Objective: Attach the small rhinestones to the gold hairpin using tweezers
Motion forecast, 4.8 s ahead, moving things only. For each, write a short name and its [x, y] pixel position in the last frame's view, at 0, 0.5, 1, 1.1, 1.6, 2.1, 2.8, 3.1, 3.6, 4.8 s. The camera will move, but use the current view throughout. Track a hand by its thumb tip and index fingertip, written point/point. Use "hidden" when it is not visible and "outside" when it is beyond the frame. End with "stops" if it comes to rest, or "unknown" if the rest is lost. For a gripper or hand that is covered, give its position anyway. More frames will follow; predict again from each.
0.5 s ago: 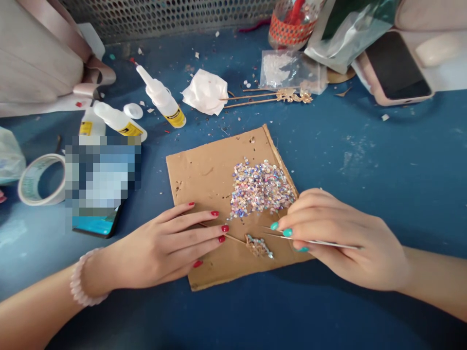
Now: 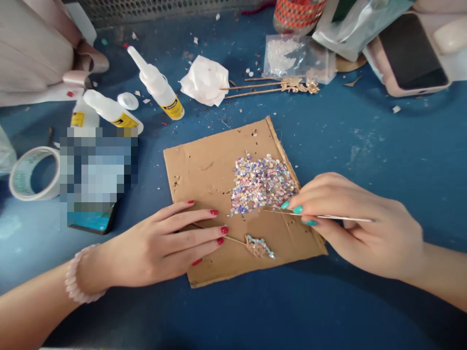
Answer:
metal tweezers: [321, 216] [322, 218] [318, 222] [321, 218] [312, 218] [324, 202] [324, 212] [322, 213] [324, 217] [299, 245]
left hand: [191, 246]/[218, 242] [196, 253]/[220, 241] [196, 250]/[221, 240] [196, 251]/[219, 239] [195, 250]/[222, 239] [198, 249]/[222, 239] [196, 252]/[221, 242] [198, 255]/[221, 243] stops
right hand: [302, 212]/[301, 221] [305, 213]/[299, 221] [298, 220]/[294, 223] [301, 212]/[295, 219] [294, 213]/[286, 220] [306, 195]/[293, 207] [298, 209]/[295, 215] [298, 206]/[294, 214] [296, 212]/[295, 220] [292, 247]/[283, 250]

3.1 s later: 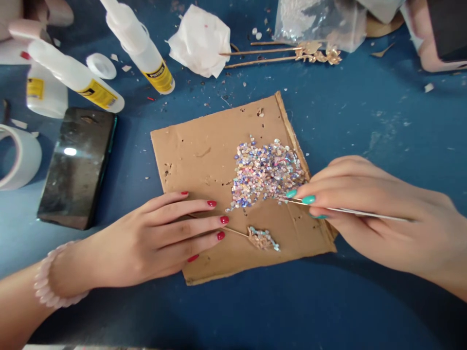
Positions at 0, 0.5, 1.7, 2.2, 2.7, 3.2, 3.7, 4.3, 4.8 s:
metal tweezers: [341, 210] [345, 215] [313, 246] [313, 246] [315, 246] [316, 246] [317, 245] [313, 243] [319, 245]
right hand: [309, 199]/[309, 211] [307, 206]/[309, 218] [303, 249]/[291, 251] [299, 245]/[290, 245] [300, 252]/[293, 249] [307, 257]/[298, 250] [309, 257]/[299, 254] [303, 250]/[295, 247] [305, 245]/[296, 253]

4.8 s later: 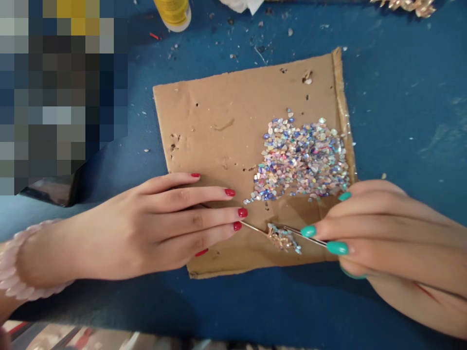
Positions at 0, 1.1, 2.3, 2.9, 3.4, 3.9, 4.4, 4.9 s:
metal tweezers: [363, 258] [360, 259] [359, 260] [366, 263] [390, 235] [401, 230] [370, 223] [380, 232]
right hand: [337, 252]/[333, 264] [352, 275]/[332, 268] [349, 273]/[323, 267] [351, 273]/[327, 267] [349, 219]/[345, 234] [356, 212]/[353, 224] [338, 208]/[336, 222] [342, 215]/[341, 229]

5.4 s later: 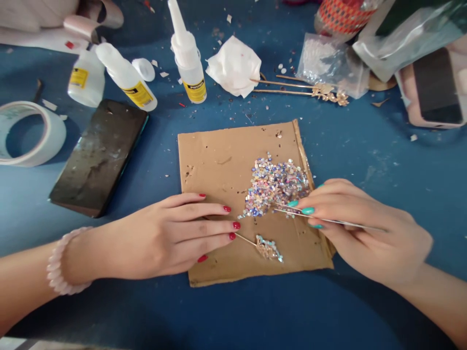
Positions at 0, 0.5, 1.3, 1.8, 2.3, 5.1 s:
metal tweezers: [331, 221] [336, 203] [348, 225] [371, 232] [369, 247] hidden
left hand: [207, 254]/[231, 239] [203, 247]/[231, 239] [202, 249]/[228, 241] [200, 246]/[227, 240] stops
right hand: [308, 215]/[308, 221] [315, 198]/[308, 197] [318, 214]/[313, 225] [331, 220]/[329, 230] [329, 233]/[331, 243] unknown

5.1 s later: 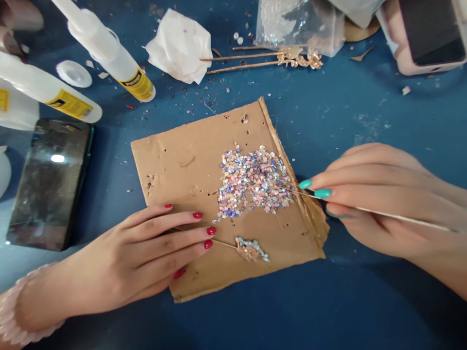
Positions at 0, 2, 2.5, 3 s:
metal tweezers: hidden [328, 258] [345, 230] [352, 205]

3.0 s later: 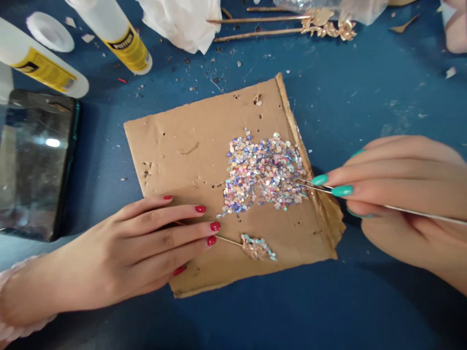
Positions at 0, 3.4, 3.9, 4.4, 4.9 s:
metal tweezers: [387, 206] hidden hidden hidden [323, 281]
left hand: [175, 255]/[202, 249] [178, 260]/[210, 244] stops

